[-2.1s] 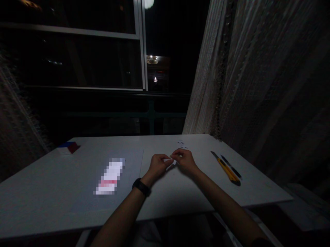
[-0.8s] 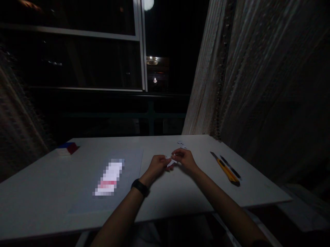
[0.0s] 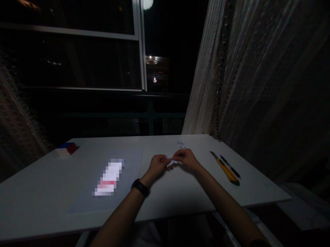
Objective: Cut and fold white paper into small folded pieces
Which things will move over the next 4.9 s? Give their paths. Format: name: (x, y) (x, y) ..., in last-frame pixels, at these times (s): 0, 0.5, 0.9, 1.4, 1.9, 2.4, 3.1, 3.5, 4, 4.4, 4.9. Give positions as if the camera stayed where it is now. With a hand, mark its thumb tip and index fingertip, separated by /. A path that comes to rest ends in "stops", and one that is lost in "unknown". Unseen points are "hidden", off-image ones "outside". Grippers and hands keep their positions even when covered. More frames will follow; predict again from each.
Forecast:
folded white paper: (173, 163) (173, 163) (172, 164) (170, 169) (173, 167) (168, 158) (170, 161) (169, 160) (168, 159) (169, 159) (164, 159)
left hand: (173, 159)/(170, 163) (174, 159)/(169, 165) (175, 164)/(173, 166) (173, 167)/(170, 170) (172, 168)/(169, 171) (170, 157)/(168, 160) (169, 158)/(169, 161) (168, 156)/(168, 159) (167, 157)/(168, 155) (169, 155)/(166, 151) (168, 155)/(164, 153)
right hand: (173, 159)/(174, 159) (173, 158)/(175, 159) (173, 161)/(175, 156) (170, 163)/(172, 159) (170, 164)/(174, 156) (170, 162)/(170, 153) (169, 163)/(171, 158) (168, 164)/(169, 157) (166, 166)/(168, 157) (169, 162)/(171, 154) (168, 162)/(169, 156)

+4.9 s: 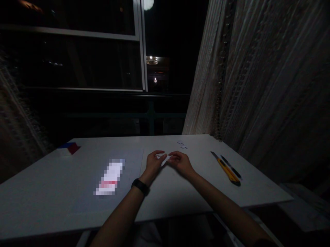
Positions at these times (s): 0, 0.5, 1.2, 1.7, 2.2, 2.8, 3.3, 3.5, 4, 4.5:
left hand: (168, 155)/(165, 153) (171, 158)/(170, 159) (171, 158)/(170, 160) (171, 159)/(171, 161) (169, 158)/(170, 158) (169, 158)/(169, 158) (169, 158)/(169, 159) (170, 159)/(169, 159) (170, 155)/(169, 161) (169, 154)/(167, 161)
right hand: (168, 162)/(169, 156) (172, 156)/(173, 157) (172, 157)/(171, 158) (172, 157)/(172, 157) (174, 157)/(171, 158) (174, 161)/(169, 160) (173, 162)/(169, 161) (173, 163)/(169, 161) (173, 163)/(168, 161) (172, 153)/(171, 162)

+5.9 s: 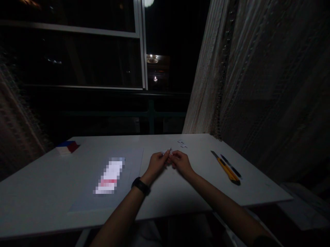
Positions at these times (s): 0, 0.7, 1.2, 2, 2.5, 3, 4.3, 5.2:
folded white paper: (169, 153) (170, 161) (171, 158) (169, 159) (169, 163) (168, 162) (168, 156) (169, 155)
left hand: (169, 152)/(170, 161) (171, 158)/(171, 158) (171, 160)/(172, 160) (172, 160)/(172, 157) (171, 158)/(169, 155) (170, 154)/(167, 153) (170, 158)/(169, 153) (168, 156)/(164, 152)
right hand: (170, 155)/(171, 156) (170, 162)/(173, 163) (168, 166)/(168, 157) (168, 167)/(166, 157) (168, 166)/(169, 156) (170, 158)/(172, 161) (172, 158)/(171, 155) (173, 157)/(174, 148)

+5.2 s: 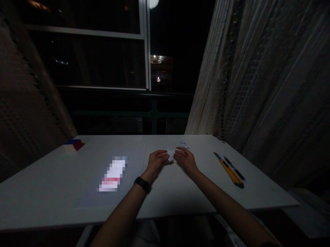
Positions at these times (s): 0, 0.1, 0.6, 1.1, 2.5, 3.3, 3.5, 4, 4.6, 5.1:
left hand: (170, 156)/(167, 152) (170, 155)/(167, 152) (167, 153)/(168, 152) (169, 153)/(167, 154) (169, 155)/(168, 155) (175, 163)/(172, 155) (174, 161)/(171, 155) (169, 153)/(171, 156) (169, 152)/(166, 160) (171, 155)/(169, 158)
right hand: (176, 157)/(177, 149) (175, 157)/(176, 151) (173, 160)/(176, 151) (180, 150)/(177, 150) (179, 153)/(176, 150) (176, 155)/(178, 150) (174, 157)/(176, 151) (177, 158)/(172, 157) (171, 161)/(169, 155) (171, 162)/(170, 159)

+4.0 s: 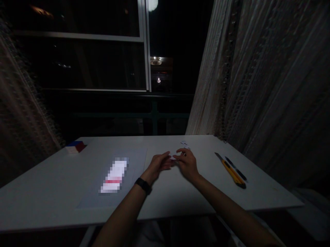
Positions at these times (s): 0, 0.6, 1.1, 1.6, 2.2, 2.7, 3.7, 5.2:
folded white paper: (173, 158) (170, 157) (171, 158) (170, 158) (171, 159) (172, 158) (176, 158) (173, 167)
left hand: (169, 154)/(171, 157) (170, 153)/(167, 161) (171, 156)/(170, 159) (171, 157)/(170, 159) (171, 158)/(169, 161) (171, 157)/(172, 161) (175, 157)/(177, 161) (173, 161)/(174, 164)
right hand: (177, 159)/(173, 157) (172, 162)/(170, 156) (171, 163)/(170, 160) (171, 163)/(170, 157) (171, 164)/(170, 160) (173, 161)/(173, 160) (176, 159)/(179, 155) (172, 169)/(170, 157)

